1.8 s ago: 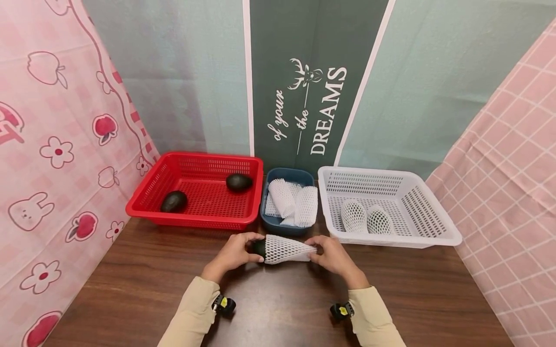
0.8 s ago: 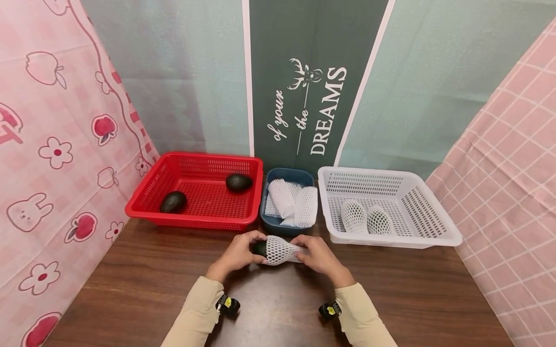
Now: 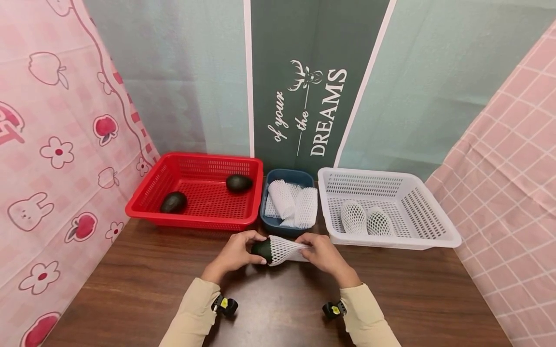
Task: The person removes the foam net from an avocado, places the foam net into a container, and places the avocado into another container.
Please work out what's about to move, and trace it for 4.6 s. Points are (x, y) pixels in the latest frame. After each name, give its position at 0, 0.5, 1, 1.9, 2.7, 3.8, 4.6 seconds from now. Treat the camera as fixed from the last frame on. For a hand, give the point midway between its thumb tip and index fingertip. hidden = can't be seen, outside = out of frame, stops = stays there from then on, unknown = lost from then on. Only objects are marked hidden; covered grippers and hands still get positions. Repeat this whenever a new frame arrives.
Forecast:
dark green avocado: (267, 251) (259, 250) (252, 250) (233, 254) (220, 256) (203, 257) (208, 247)
white foam net sleeve: (287, 251) (297, 249) (299, 250) (296, 233) (293, 206) (289, 196) (291, 193)
left hand: (271, 254) (260, 253) (252, 253) (233, 258) (221, 261) (202, 262) (207, 252)
right hand: (304, 251) (315, 248) (318, 249) (315, 233) (311, 209) (301, 198) (293, 205)

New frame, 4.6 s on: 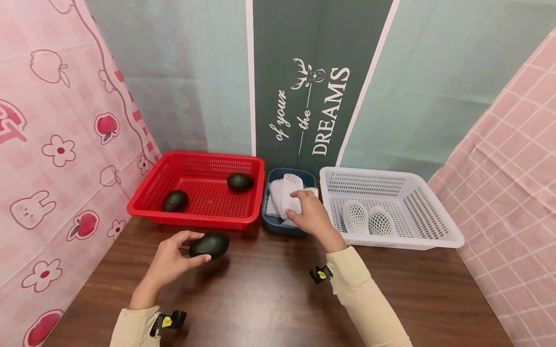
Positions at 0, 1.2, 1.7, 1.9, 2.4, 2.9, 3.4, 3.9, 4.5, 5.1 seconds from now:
dark green avocado: (209, 247) (226, 206) (233, 202) (207, 204) stops
left hand: (209, 251) (225, 209) (229, 203) (230, 204) (244, 213) (259, 221) (272, 228) (282, 236) (290, 244) (296, 250)
right hand: (294, 204) (271, 215) (268, 217) (269, 218) (279, 216) (296, 214) (316, 212) (333, 208) (349, 209) (354, 213)

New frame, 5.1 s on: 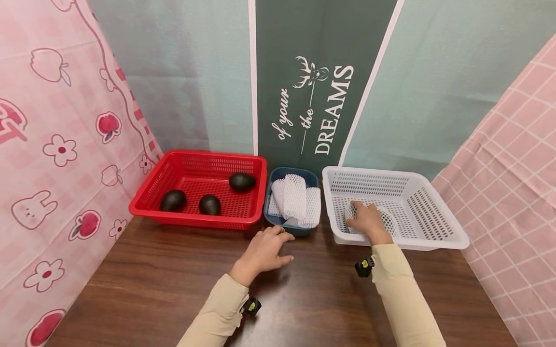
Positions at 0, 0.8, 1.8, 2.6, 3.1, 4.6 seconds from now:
dark green avocado: hidden hidden hidden hidden (352, 198) (307, 224)
white foam net sleeve: (354, 209) (350, 216) (351, 214) (351, 202) (352, 197) (309, 224)
left hand: (298, 251) (302, 260) (301, 261) (296, 250) (288, 250) (257, 255)
right hand: (357, 213) (352, 220) (354, 215) (354, 203) (353, 203) (310, 232)

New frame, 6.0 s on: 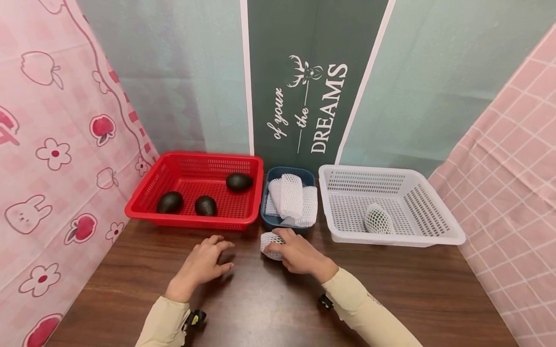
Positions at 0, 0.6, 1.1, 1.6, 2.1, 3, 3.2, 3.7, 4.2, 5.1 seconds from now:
white foam net sleeve: (274, 246) (274, 247) (277, 250) (280, 249) (282, 249) (283, 253) (283, 252) (284, 252) stops
left hand: (236, 260) (240, 262) (246, 262) (255, 252) (262, 250) (275, 252) stops
right hand: (280, 257) (281, 252) (288, 250) (297, 250) (305, 252) (305, 252) (305, 253) (311, 252) (315, 252) (308, 254)

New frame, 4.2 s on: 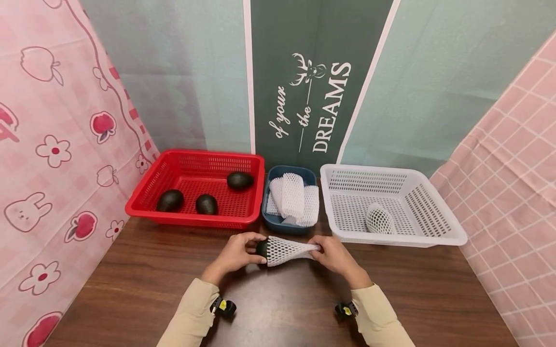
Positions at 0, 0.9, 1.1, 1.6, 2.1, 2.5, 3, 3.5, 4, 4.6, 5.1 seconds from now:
dark green avocado: (273, 251) (272, 252) (272, 253) (271, 254) (265, 254) (260, 254) (256, 254) (243, 253) (232, 253) (223, 254) (222, 252)
white foam net sleeve: (288, 251) (289, 253) (289, 253) (286, 254) (292, 253) (298, 252) (299, 250) (291, 226) (277, 200) stops
left hand: (270, 254) (273, 254) (275, 255) (275, 257) (268, 256) (261, 255) (257, 255) (243, 256) (232, 257) (223, 258) (222, 257)
right hand: (316, 252) (309, 254) (307, 254) (306, 255) (314, 253) (320, 253) (320, 252) (310, 230) (291, 207) (289, 193) (290, 198)

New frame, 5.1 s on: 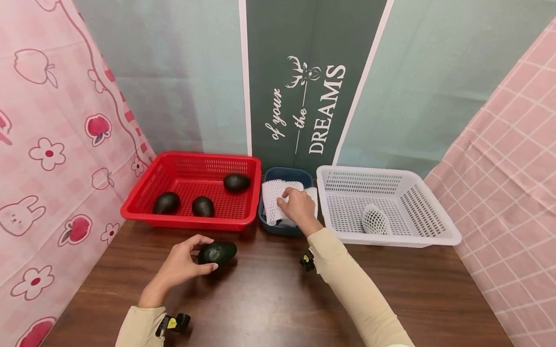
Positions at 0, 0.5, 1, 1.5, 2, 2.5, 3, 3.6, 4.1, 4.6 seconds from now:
dark green avocado: (217, 254) (216, 254) (216, 241) (218, 220) (221, 208) stops
left hand: (218, 259) (218, 259) (218, 247) (219, 225) (225, 209) (229, 203) (234, 214) (255, 220) (275, 224) (288, 231)
right hand: (286, 200) (286, 199) (279, 211) (273, 213) (267, 213) (266, 214) (274, 217) (296, 217) (318, 213) (342, 212)

